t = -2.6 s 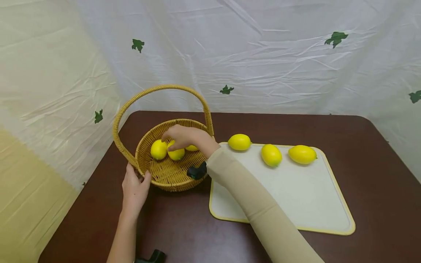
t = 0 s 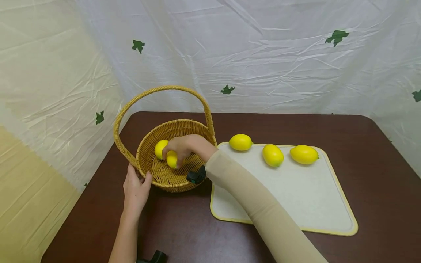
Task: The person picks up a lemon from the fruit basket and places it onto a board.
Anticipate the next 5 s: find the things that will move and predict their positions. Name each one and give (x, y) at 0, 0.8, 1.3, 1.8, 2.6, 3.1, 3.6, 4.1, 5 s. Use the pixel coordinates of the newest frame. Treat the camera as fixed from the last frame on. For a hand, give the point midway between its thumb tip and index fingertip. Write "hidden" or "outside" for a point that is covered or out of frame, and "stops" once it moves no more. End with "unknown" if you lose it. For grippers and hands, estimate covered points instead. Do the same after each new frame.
yellow lemon: (174, 159) (181, 149) (224, 143) (279, 155) (300, 177) (305, 181) (305, 178) (301, 177) (301, 177)
right hand: (178, 163) (186, 151) (228, 147) (281, 158) (304, 179) (308, 183) (308, 180) (309, 178) (302, 166)

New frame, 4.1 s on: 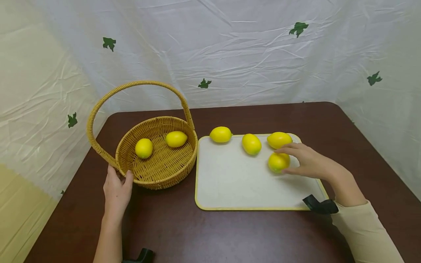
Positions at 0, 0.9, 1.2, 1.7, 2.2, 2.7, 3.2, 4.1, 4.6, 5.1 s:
yellow lemon: (176, 139) (176, 139) (176, 139) (176, 139) (176, 139) (176, 139) (176, 139) (178, 144) (167, 143) (167, 137)
right hand: (284, 163) (277, 151) (250, 136) (207, 125) (175, 129) (165, 141) (170, 146) (180, 145) (172, 145) (173, 140)

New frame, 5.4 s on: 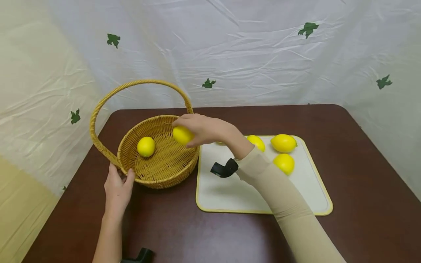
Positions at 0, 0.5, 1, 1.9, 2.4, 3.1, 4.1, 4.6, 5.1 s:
yellow lemon: (183, 134) (225, 135) (257, 151) (259, 166) (260, 167) stops
right hand: (188, 137) (228, 138) (259, 152) (263, 165) (262, 167) (259, 165) stops

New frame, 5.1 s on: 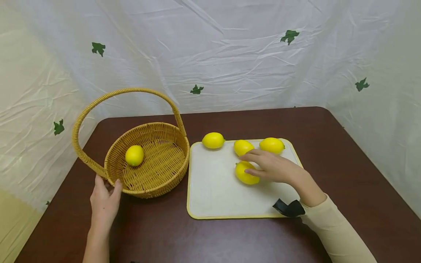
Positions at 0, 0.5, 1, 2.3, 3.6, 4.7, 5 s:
yellow lemon: (134, 156) (134, 156) (134, 156) (134, 156) (145, 166) (150, 150) (175, 151)
right hand: (249, 166) (243, 162) (214, 147) (137, 145) (149, 167) (156, 154) (178, 154)

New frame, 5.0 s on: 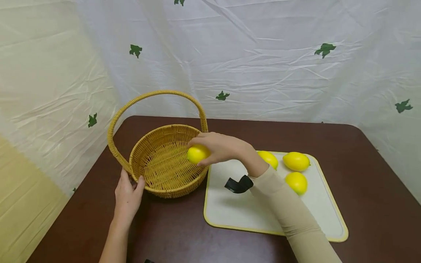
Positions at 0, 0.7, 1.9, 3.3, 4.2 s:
yellow lemon: (198, 154) (235, 167) (241, 181) stops
right hand: (201, 157) (238, 169) (244, 181) (243, 180) (242, 175)

